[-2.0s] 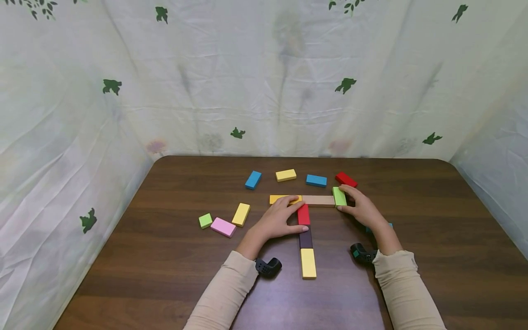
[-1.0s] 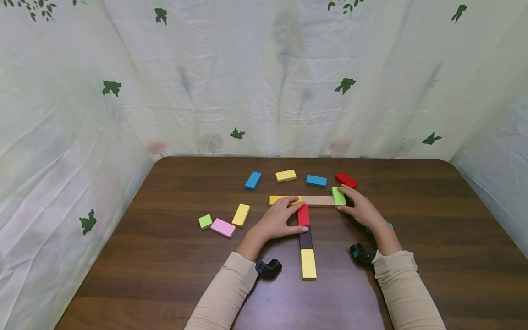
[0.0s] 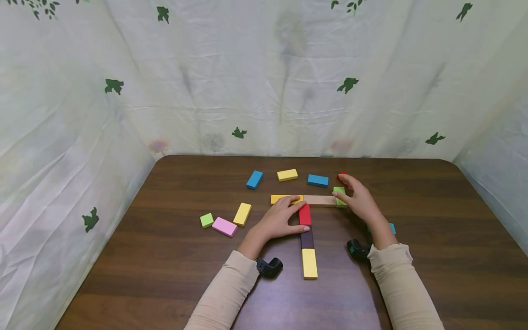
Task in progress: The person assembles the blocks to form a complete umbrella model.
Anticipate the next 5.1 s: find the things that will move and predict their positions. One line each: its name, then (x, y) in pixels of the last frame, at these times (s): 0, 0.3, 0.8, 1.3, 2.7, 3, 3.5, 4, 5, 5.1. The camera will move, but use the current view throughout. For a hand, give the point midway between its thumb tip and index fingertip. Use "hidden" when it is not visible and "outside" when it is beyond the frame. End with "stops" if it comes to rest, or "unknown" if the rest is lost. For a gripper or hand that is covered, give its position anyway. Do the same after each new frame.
blue rectangular block: (318, 181) (318, 181) (318, 181) (318, 181) (324, 175) (329, 176) (331, 177) stops
right hand: (328, 184) (324, 179) (316, 176) (314, 177) (318, 175) (322, 175) (325, 176) stops

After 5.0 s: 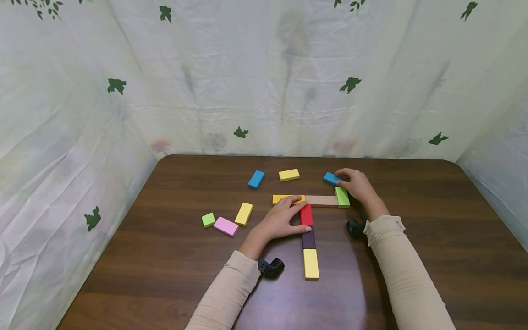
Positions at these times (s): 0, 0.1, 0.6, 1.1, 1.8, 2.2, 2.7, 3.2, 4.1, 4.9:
red rectangular block: (358, 182) (358, 182) (358, 182) (358, 182) (358, 182) (359, 181) (358, 182) (358, 182) (349, 174) (330, 170)
right hand: (328, 178) (328, 178) (327, 179) (328, 177) (344, 175) (349, 179) (351, 180) (351, 183) (344, 175) (324, 171)

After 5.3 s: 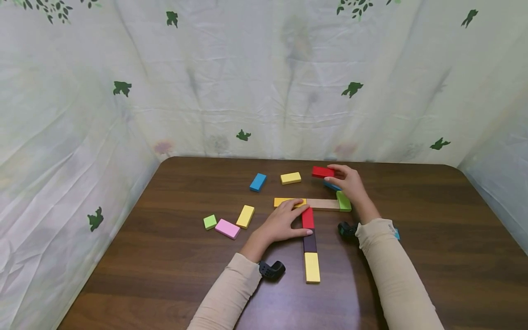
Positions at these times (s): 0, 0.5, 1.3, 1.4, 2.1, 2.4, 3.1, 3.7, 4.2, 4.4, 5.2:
right hand: (319, 172) (314, 171) (311, 171) (311, 171) (310, 174) (310, 175) (312, 176) (315, 168) (320, 164) (320, 164) (327, 181)

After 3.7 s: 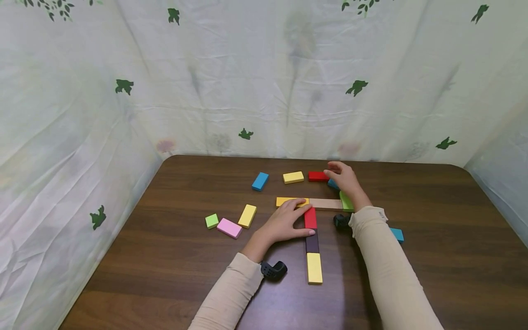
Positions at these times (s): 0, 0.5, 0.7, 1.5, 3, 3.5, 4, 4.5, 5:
right hand: (318, 167) (323, 163) (323, 164) (330, 180) (329, 191) unknown

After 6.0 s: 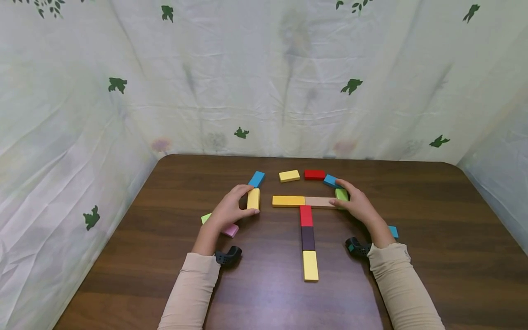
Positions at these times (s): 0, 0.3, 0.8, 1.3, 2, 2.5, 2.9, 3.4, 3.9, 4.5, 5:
yellow rectangular block: (253, 200) (256, 194) (264, 193) (266, 195) stops
left hand: (249, 198) (251, 192) (258, 191) (261, 195) (262, 195) unknown

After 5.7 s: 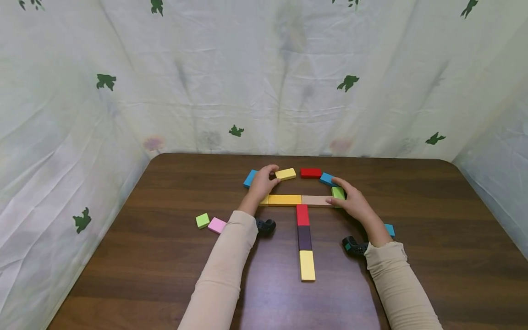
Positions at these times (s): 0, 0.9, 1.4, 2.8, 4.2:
yellow rectangular block: (285, 174) (274, 174) (273, 176) stops
left hand: (272, 174) (261, 173) (260, 175) (259, 177) (246, 168)

